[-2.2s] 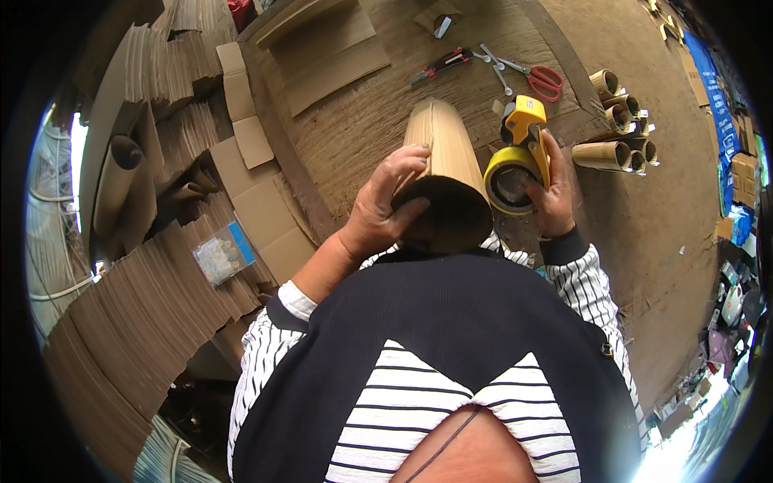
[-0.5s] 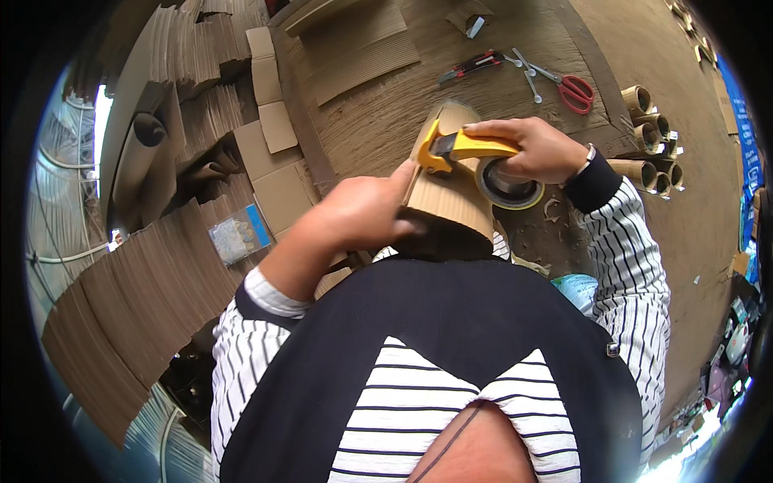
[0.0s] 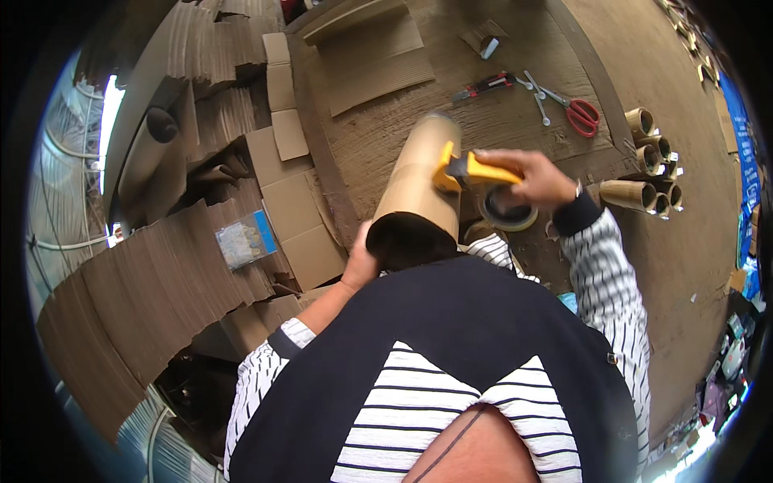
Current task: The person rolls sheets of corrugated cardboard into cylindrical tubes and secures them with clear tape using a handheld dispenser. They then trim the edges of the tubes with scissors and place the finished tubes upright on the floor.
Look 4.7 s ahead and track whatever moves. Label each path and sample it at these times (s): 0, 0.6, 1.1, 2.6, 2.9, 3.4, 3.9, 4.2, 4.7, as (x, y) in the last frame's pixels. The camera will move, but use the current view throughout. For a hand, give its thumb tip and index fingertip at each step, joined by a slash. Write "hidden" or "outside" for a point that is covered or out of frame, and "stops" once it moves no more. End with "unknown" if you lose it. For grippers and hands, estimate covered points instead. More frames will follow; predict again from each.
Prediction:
rolled corrugated cardboard tube: (419, 193) (384, 205) (375, 206) (403, 143) (408, 144) (402, 142) (394, 142) (409, 143) (405, 173)
yellow tape dispenser: (482, 181) (414, 221) (388, 237) (534, 135) stops
red-handled scissors: (570, 109) (570, 109) (570, 109) (570, 109) (570, 109) (571, 112) (575, 124) (560, 112) (388, 110)
left hand: (388, 235)/(385, 212) (354, 246)/(351, 229) (340, 257)/(346, 228) (349, 139)/(361, 113) (359, 143)/(365, 112) (350, 133)/(353, 114) (365, 133)/(370, 106) (375, 138)/(393, 108) (371, 144)/(388, 125)
right hand: (508, 193)/(479, 158) (458, 208)/(429, 186) (445, 217)/(420, 201) (536, 145)/(537, 127) (550, 136)/(549, 117) (580, 130)/(580, 114) (583, 140)/(576, 124) (568, 144)/(553, 108) (423, 155)/(398, 84)

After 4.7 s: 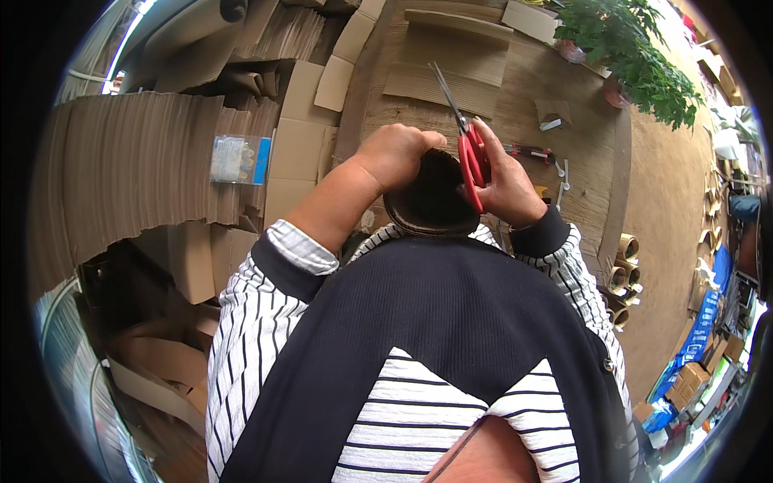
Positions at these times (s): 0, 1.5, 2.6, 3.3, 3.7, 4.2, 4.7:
rolled corrugated cardboard tube: (432, 193) (485, 187) (492, 194) (484, 182) (476, 181) (485, 182) (489, 188)
red-handled scissors: (465, 142) (540, 243) (539, 240) (544, 201) (548, 195) (544, 183) (541, 174)
left hand: (419, 152)/(442, 144) (464, 148)/(481, 137) (459, 173)/(497, 155) (475, 146)/(497, 144) (496, 146)/(506, 134) (511, 127)/(502, 98) (460, 158)/(477, 142)
right hand: (460, 189)/(475, 119) (530, 265)/(551, 234) (542, 246)/(553, 224) (546, 208)/(554, 185) (551, 210)/(557, 184) (545, 195)/(549, 171) (547, 189)/(547, 161)

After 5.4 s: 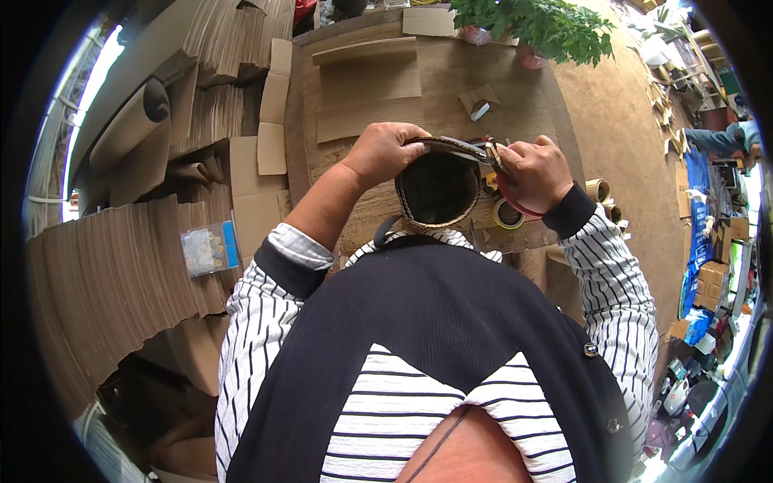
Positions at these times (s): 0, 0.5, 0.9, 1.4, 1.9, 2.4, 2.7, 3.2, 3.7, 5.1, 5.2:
rolled corrugated cardboard tube: (437, 187) (443, 194) (446, 192) (443, 190) (444, 184) (457, 185) (456, 187) (462, 184) (448, 189) (447, 201) (453, 203)
red-handled scissors: (490, 161) (487, 162) (498, 168) (501, 168) (498, 162) (506, 165) (502, 161) (520, 167) (517, 175) (492, 167) (497, 166)
thin cardboard strip: hidden hidden hidden hidden hidden (507, 194) (497, 187) (505, 187) (502, 190) (507, 166) (511, 169)
left hand: (425, 151)/(425, 139) (415, 169)/(427, 149) (423, 173)/(427, 154) (424, 171)/(429, 153) (417, 163)/(424, 149) (433, 161)/(435, 145) (438, 157)/(443, 142) (432, 168)/(436, 154) (432, 157)/(439, 146) (433, 182)/(433, 154) (432, 198)/(427, 160)
right hand: (502, 177)/(499, 153) (501, 179)/(487, 146) (510, 183)/(498, 152) (509, 184)/(498, 153) (513, 176)/(501, 148) (517, 186)/(514, 158) (518, 182)/(519, 161) (526, 181)/(536, 169) (514, 192)/(528, 176) (510, 178)/(519, 167) (515, 178)/(521, 165)

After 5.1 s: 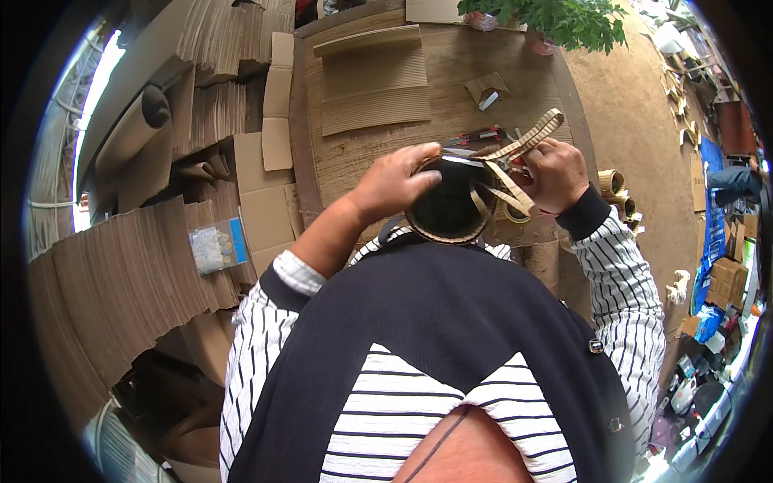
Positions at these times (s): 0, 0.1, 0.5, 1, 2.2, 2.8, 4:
rolled corrugated cardboard tube: (449, 198) (456, 200) (458, 197) (425, 189) (433, 189) (383, 203) (398, 190)
red-handled scissors: (495, 163) (501, 162) (517, 146) (548, 206) (568, 159) (579, 170) (579, 170)
thin cardboard strip: (513, 159) (517, 162) (530, 154) (501, 203) (502, 138) (461, 175) (459, 106)
small cardboard scrap: (486, 87) (486, 87) (486, 87) (486, 87) (486, 87) (486, 87) (474, 105)
left hand: (435, 178)/(435, 149) (433, 196)/(429, 155) (422, 188)/(435, 151) (387, 178)/(400, 148) (385, 168)/(397, 142) (315, 206)/(314, 186) (337, 193)/(331, 180)
right hand: (516, 173)/(525, 161) (521, 173)/(527, 159) (513, 155)/(522, 152) (539, 211)/(544, 217) (566, 170)/(573, 166) (465, 205)/(470, 197) (489, 118)/(474, 93)

